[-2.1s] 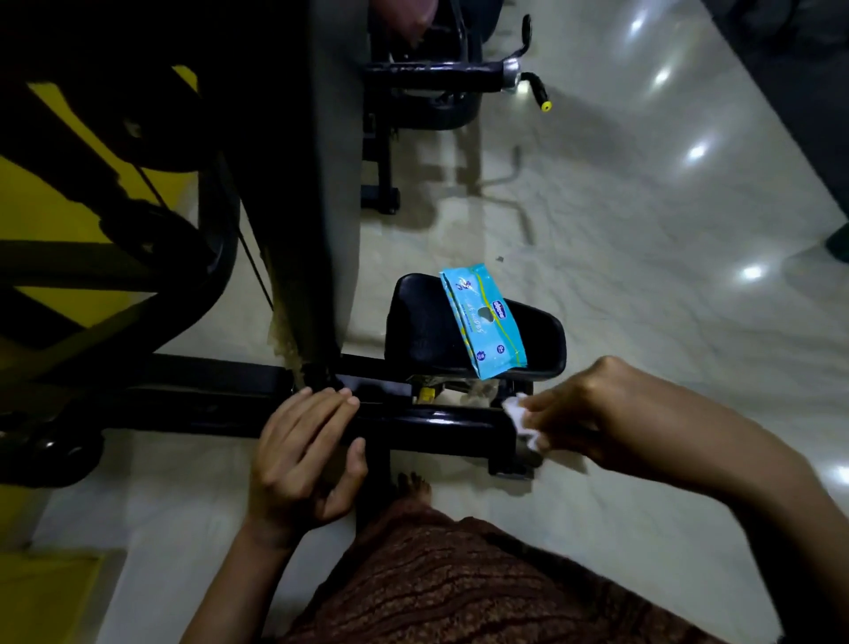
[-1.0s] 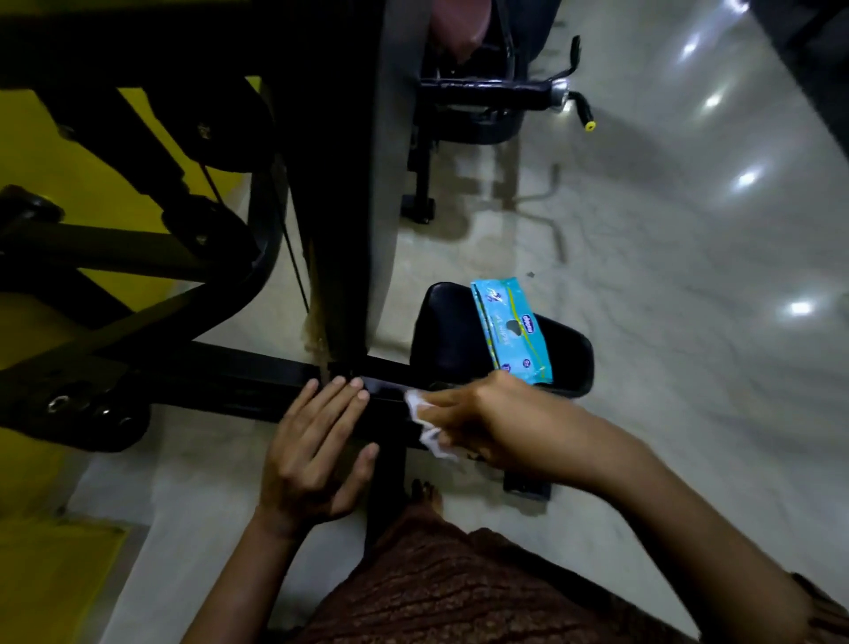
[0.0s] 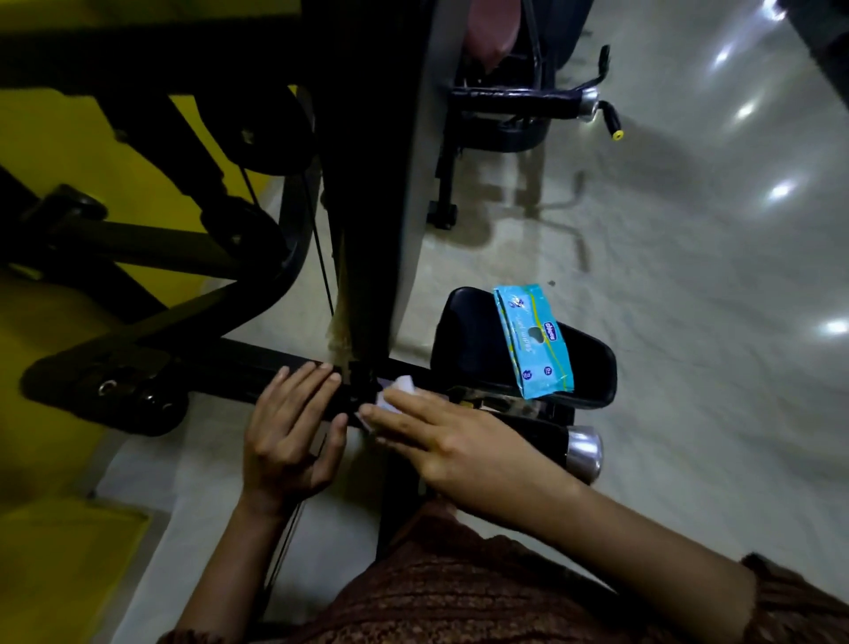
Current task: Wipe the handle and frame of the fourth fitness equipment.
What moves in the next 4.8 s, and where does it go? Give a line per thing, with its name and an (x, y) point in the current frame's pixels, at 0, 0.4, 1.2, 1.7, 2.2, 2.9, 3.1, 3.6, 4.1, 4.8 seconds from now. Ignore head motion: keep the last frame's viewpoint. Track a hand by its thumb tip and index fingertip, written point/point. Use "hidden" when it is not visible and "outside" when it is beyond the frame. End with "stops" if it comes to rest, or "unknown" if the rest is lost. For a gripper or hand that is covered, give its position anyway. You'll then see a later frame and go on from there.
white wet wipe: (393, 397) (474, 418) (385, 417) (258, 373) (206, 364) (225, 369) (220, 382) (321, 393) (314, 396) (382, 394)
left hand: (339, 404)/(331, 371) (382, 419)/(380, 382) (345, 407)/(338, 371) (238, 387)/(219, 359) (156, 382)/(138, 364) (146, 386)/(136, 368) (152, 384)/(137, 367) (211, 388)/(193, 364) (222, 385)/(204, 362) (354, 411)/(337, 374)
right hand: (422, 452)/(394, 434) (488, 446)/(461, 417) (392, 424)/(380, 387) (254, 366)/(256, 367) (195, 361)/(175, 344) (246, 417)/(231, 419) (207, 379)/(219, 391) (320, 407)/(334, 401) (332, 418)/(306, 408) (383, 401)/(377, 396)

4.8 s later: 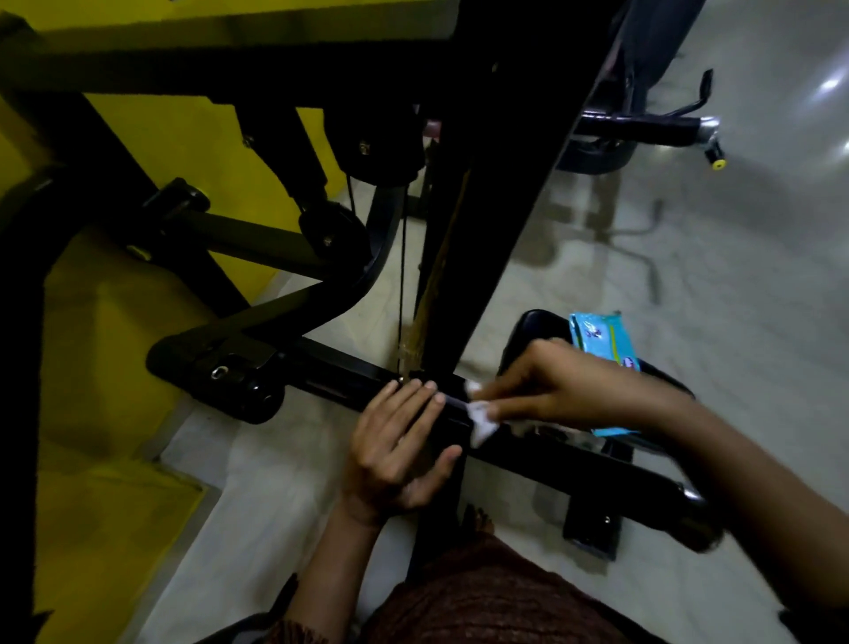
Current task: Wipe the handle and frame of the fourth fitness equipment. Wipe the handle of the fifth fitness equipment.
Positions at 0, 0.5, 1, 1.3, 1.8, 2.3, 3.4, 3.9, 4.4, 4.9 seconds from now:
white wet wipe: (480, 417) (538, 436) (698, 445) outside outside hidden hidden hidden hidden hidden
left hand: (449, 429)/(433, 389) (494, 453)/(486, 412) (589, 405)/(577, 368) outside outside unknown
right hand: (483, 425)/(473, 418) (548, 441)/(535, 441) (716, 449)/(697, 420) outside outside unknown

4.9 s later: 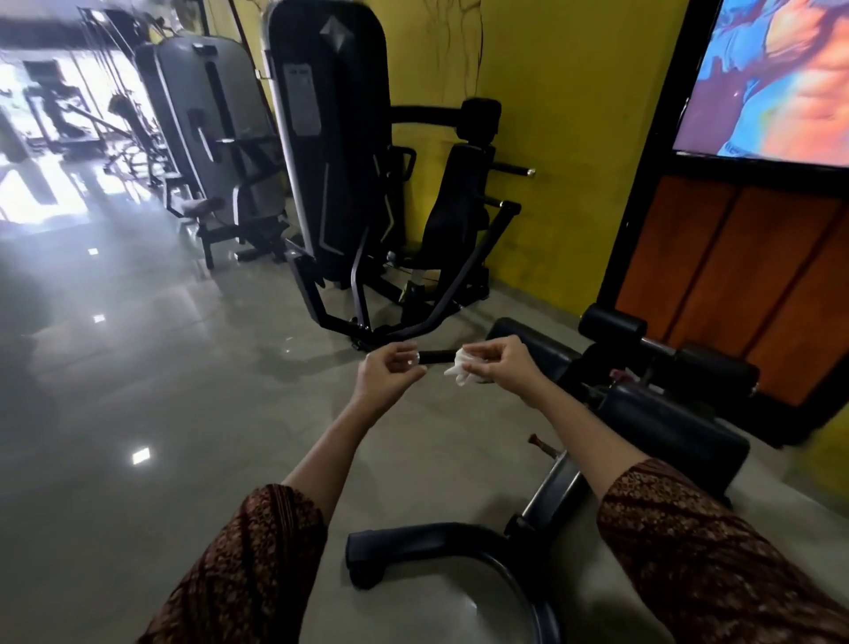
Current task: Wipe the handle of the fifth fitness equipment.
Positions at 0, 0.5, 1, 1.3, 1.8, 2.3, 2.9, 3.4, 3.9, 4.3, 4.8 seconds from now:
white wet wipe: (466, 368) (448, 356) (410, 359) (447, 355) (438, 359) (446, 348) (472, 341) (461, 344) (432, 351) stops
left hand: (424, 374)/(417, 352) (408, 346)/(406, 338) (406, 352)/(405, 348) (415, 360)/(415, 357) stops
right hand: (463, 369)/(465, 352) (445, 354)/(449, 346) (417, 356)/(410, 356) (451, 357)/(445, 355) (443, 355)/(439, 356) (450, 352)/(443, 345) (455, 345)/(451, 349) (456, 347)/(451, 352) (442, 356)/(426, 352) (441, 361)/(425, 348) (444, 363)/(426, 345)

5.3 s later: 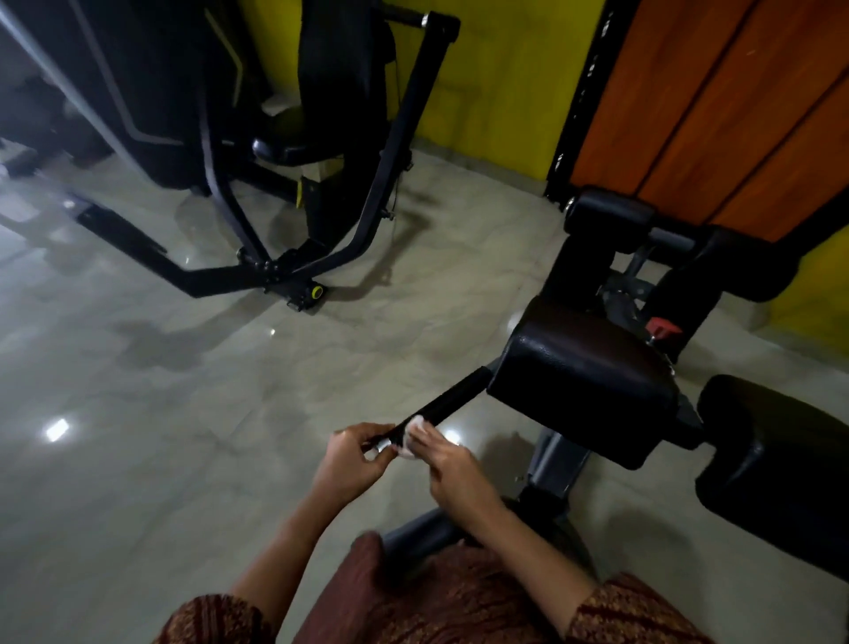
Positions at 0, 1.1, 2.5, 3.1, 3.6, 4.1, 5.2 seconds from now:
white wet wipe: (414, 434) (438, 432) (426, 415) (410, 424) (416, 419) (426, 413) (442, 402)
left hand: (399, 444)/(398, 429) (411, 423)/(427, 401) (425, 391)/(481, 378) (426, 392)/(477, 381) (432, 399)/(477, 383) (432, 399)/(476, 383) (501, 368)/(520, 391)
right hand: (446, 456)/(418, 423) (436, 438)/(445, 428) (414, 423)/(431, 407) (395, 430)/(419, 412) (398, 426)/(414, 416) (409, 417)/(433, 412) (425, 391)/(445, 404)

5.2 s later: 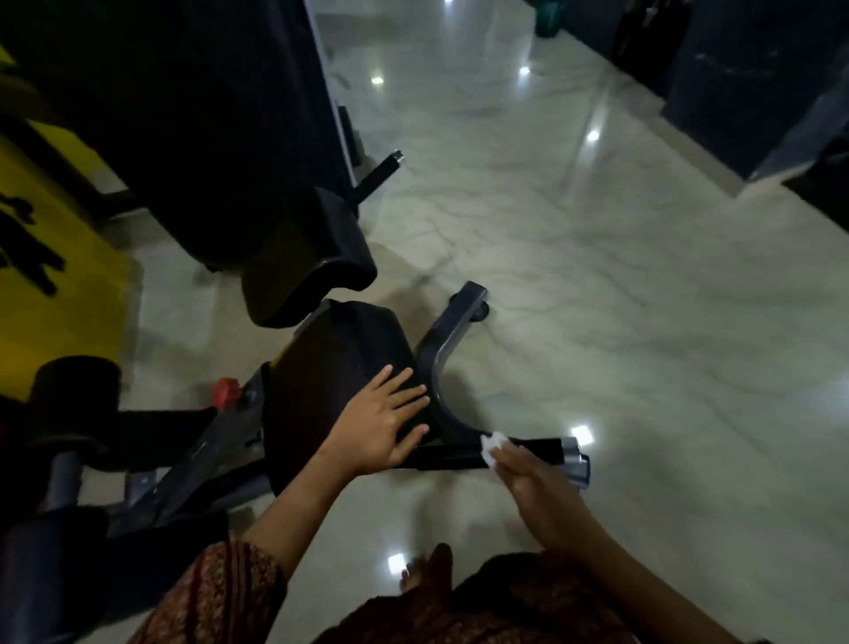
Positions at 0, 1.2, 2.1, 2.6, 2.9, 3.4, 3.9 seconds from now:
white wet wipe: (494, 449) (524, 457) (500, 464) (426, 461) (522, 467) (476, 464) (459, 457)
right hand: (506, 467)/(488, 450) (522, 467)/(507, 445) (522, 475)/(498, 438) (438, 481)/(421, 464) (534, 469)/(515, 433) (501, 469)/(490, 450) (473, 466)/(470, 457)

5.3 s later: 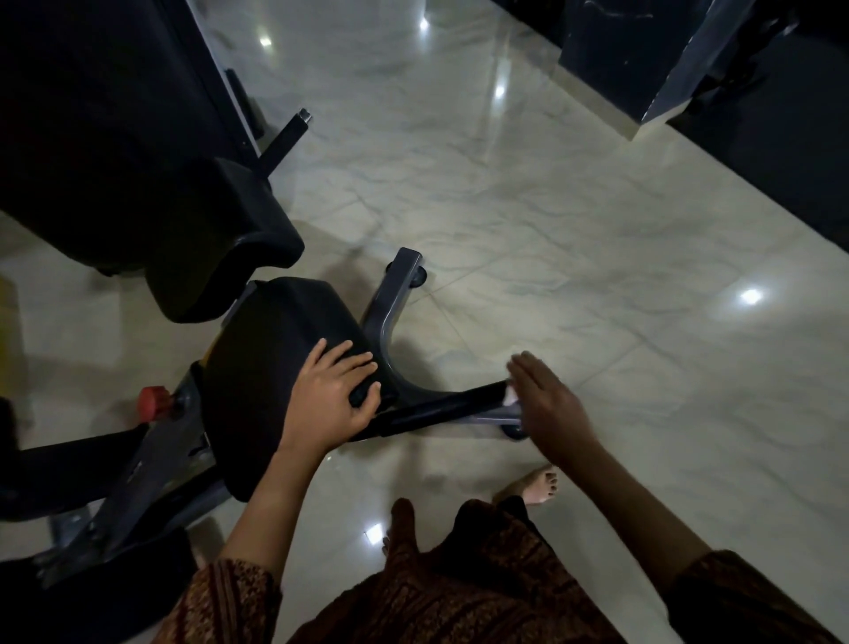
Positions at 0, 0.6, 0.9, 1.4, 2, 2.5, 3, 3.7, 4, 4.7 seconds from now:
white wet wipe: (511, 393) (547, 333) (664, 191) (699, 74) outside outside (329, 75) (240, 147) (259, 174) (270, 154)
left hand: (376, 382)/(371, 369) (469, 328)/(453, 324) (632, 193)/(616, 166) (679, 74)/(658, 44) (524, 4)/outside (421, 14)/(392, 2) (335, 87)/(304, 84) (233, 159)/(216, 162) (227, 146)/(221, 169) (228, 149)/(217, 170)
right hand: (524, 390)/(511, 369) (551, 347)/(542, 334) (672, 167)/(662, 159) (705, 56)/(689, 55) outside outside (322, 62)/(307, 70) (237, 139)/(216, 142) (266, 167)/(264, 173) (274, 141)/(272, 155)

